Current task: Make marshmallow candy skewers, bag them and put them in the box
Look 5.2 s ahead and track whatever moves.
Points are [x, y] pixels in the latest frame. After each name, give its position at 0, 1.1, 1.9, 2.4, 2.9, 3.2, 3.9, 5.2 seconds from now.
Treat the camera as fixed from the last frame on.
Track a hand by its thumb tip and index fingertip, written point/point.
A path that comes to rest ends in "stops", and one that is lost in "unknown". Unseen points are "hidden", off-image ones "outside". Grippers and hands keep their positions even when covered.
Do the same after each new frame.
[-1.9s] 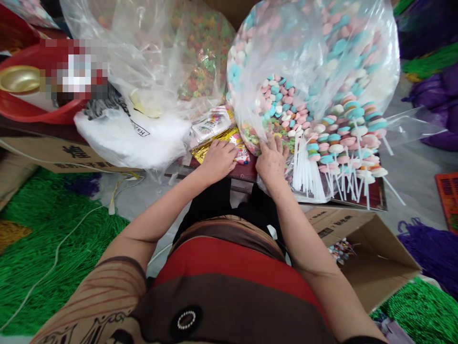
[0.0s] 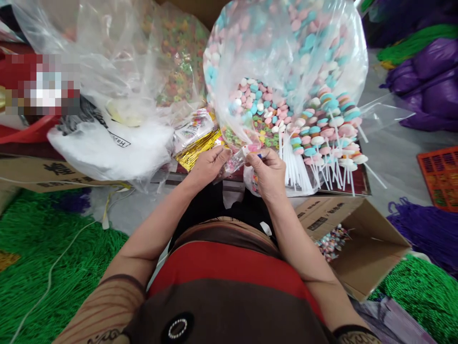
clear printed candy wrapper: [235, 160] [246, 168] [231, 154] [231, 146] [235, 158] [235, 162] [251, 171] [331, 57]
pastel marshmallow skewer: hidden hidden [329, 117] [301, 133] [280, 166] [279, 169] [276, 177] [294, 148]
left hand: [234, 150]/[224, 164] [247, 167]/[250, 169] [239, 149]/[237, 152] [232, 143]/[232, 145] [238, 153]/[241, 155] [241, 156]/[243, 158] [269, 172]/[261, 171] unknown
right hand: [247, 152]/[253, 161] [244, 171]/[244, 183] [332, 120]/[327, 124] [321, 163]/[310, 161] [312, 189]/[304, 183] [312, 191]/[304, 185] [307, 189]/[300, 189] [293, 177]/[279, 188]

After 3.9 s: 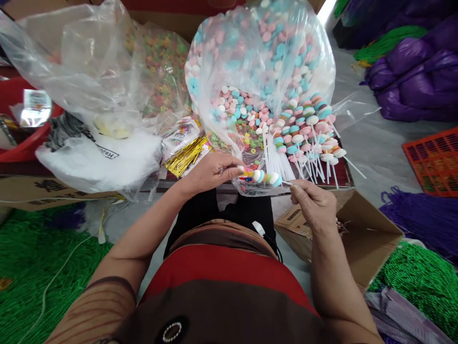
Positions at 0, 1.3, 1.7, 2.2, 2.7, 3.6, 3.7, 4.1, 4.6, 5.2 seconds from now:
clear printed candy wrapper: [235, 173] [283, 60] [261, 94] [265, 131] [261, 140] [275, 111] [242, 118] [239, 133] [248, 109] [224, 115]
pastel marshmallow skewer: [260, 177] [262, 149] [256, 154] [252, 168] [254, 171] [259, 158] [250, 158] [249, 159] [249, 153] [244, 155]
left hand: [248, 172]/[244, 172] [311, 73]/[284, 80] [271, 103]/[266, 119] [257, 167]/[261, 146] [250, 185]/[262, 147] [216, 125]/[250, 84] [248, 103]/[254, 102] [252, 123]/[242, 117] [207, 106]/[237, 93] [224, 101]/[233, 109]
right hand: [289, 185]/[284, 186] [270, 175]/[261, 187] [260, 182]/[246, 189] [256, 189]/[245, 198] [261, 191]/[247, 198] [266, 180]/[258, 192] [263, 178]/[255, 188] [261, 180]/[259, 180] [264, 179]/[258, 192] [264, 180]/[256, 185]

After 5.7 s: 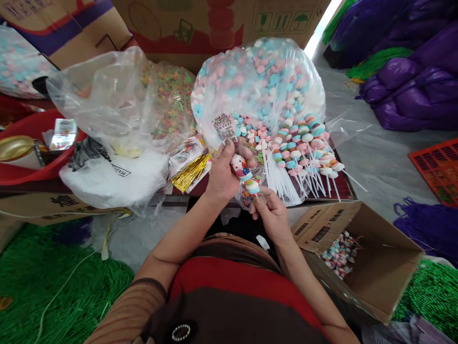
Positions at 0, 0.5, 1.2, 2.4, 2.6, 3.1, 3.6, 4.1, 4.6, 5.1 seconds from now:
clear printed candy wrapper: [230, 145] [228, 140] [236, 161] [252, 158] [241, 155] [239, 163] [266, 178] [247, 169] [176, 156] [180, 154]
pastel marshmallow skewer: [244, 175] [241, 170] [238, 164] [252, 157] [241, 157] [239, 166] [264, 180] [245, 170] [177, 156] [181, 156]
left hand: [230, 134]/[242, 144] [229, 137]/[239, 146] [239, 155]/[246, 149] [243, 173]/[248, 171] [257, 170]/[257, 166] [250, 178]/[249, 187] [264, 199]/[253, 201] [237, 185]/[230, 192] [181, 162]/[184, 172] [185, 164]/[187, 173]
right hand: [255, 197]/[253, 190] [247, 188]/[247, 185] [249, 190]/[248, 192] [249, 193]/[245, 196] [245, 195]/[242, 200] [246, 199]/[247, 211] [252, 173]/[255, 177] [235, 168]/[242, 163] [204, 165]/[198, 168] [210, 156]/[209, 159]

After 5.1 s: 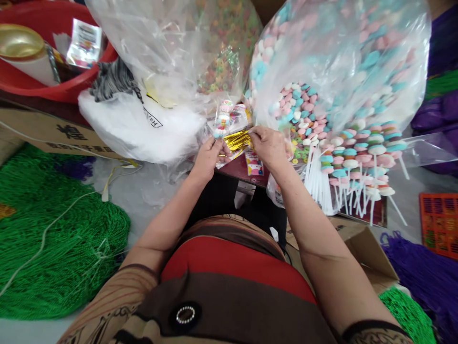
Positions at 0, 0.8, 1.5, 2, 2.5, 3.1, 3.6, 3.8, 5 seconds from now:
clear printed candy wrapper: [223, 119] [263, 127] [287, 129] [309, 165] [305, 168] [295, 153] [298, 153] [307, 167] [291, 144]
pastel marshmallow skewer: [223, 121] [261, 129] [285, 132] [305, 166] [301, 169] [292, 154] [295, 155] [304, 168] [290, 146]
gold twist tie: [240, 135] [253, 147] [264, 162] [274, 183] [268, 181] [272, 174] [272, 174] [275, 183] [270, 160]
left hand: [225, 132]/[223, 144] [252, 140]/[246, 154] [271, 145]/[258, 168] [282, 180]/[263, 191] [280, 175]/[261, 187] [280, 174]/[261, 178] [281, 169]/[267, 182] [287, 184]/[269, 196] unknown
right hand: [251, 133]/[247, 136] [257, 149]/[256, 156] [271, 161]/[267, 163] [268, 172]/[268, 171] [280, 180]/[270, 176] [272, 174]/[272, 180] [273, 174]/[272, 179] [275, 183]/[274, 176] [276, 161]/[270, 165]

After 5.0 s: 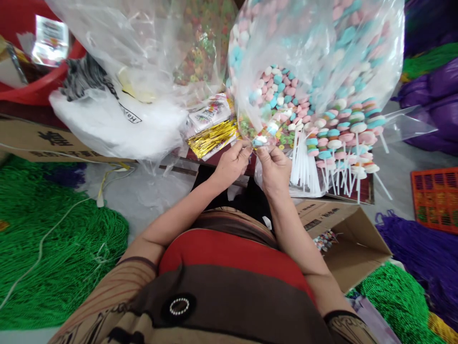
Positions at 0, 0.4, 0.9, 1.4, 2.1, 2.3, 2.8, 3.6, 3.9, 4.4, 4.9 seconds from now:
clear printed candy wrapper: [272, 129] [264, 126] [259, 122] [277, 128] [270, 147] [315, 105] [253, 136] [341, 242] [366, 258] hidden hidden
pastel marshmallow skewer: [270, 131] [263, 128] [257, 125] [274, 131] [270, 147] [311, 108] [252, 139] [343, 238] [368, 256] hidden hidden
gold twist tie: [253, 147] [249, 149] [247, 147] [252, 148] [251, 151] [251, 152] [250, 155] [352, 222] [379, 246] hidden hidden
clear printed candy wrapper: hidden hidden hidden hidden hidden hidden hidden [243, 147] [241, 149] [240, 147] [255, 145]
right hand: [258, 147]/[255, 152] [250, 153]/[246, 149] [250, 150]/[245, 149] [251, 146]/[254, 158] [269, 143]/[266, 151] [274, 141]/[267, 146] [264, 152]/[256, 159] [349, 219]/[348, 221] [382, 241]/[384, 247] [372, 213]/[372, 210] [271, 164]/[269, 152]

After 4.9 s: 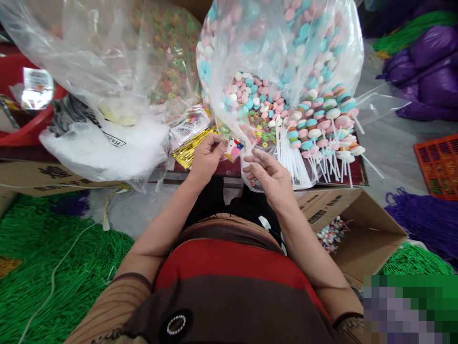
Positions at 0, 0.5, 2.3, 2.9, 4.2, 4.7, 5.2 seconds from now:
clear printed candy wrapper: [232, 149] [253, 164] [233, 151] [224, 148] [234, 162] [231, 160] [234, 164]
pastel marshmallow skewer: hidden hidden hidden [293, 131] [273, 161] [274, 164] [271, 171]
left hand: [231, 141]/[224, 148] [256, 169]/[256, 158] [226, 146]/[224, 160] [214, 140]/[214, 154] [228, 153]/[219, 168] [224, 151]/[220, 164] [229, 155]/[220, 167]
right hand: [249, 164]/[249, 153] [256, 155]/[258, 171] unknown

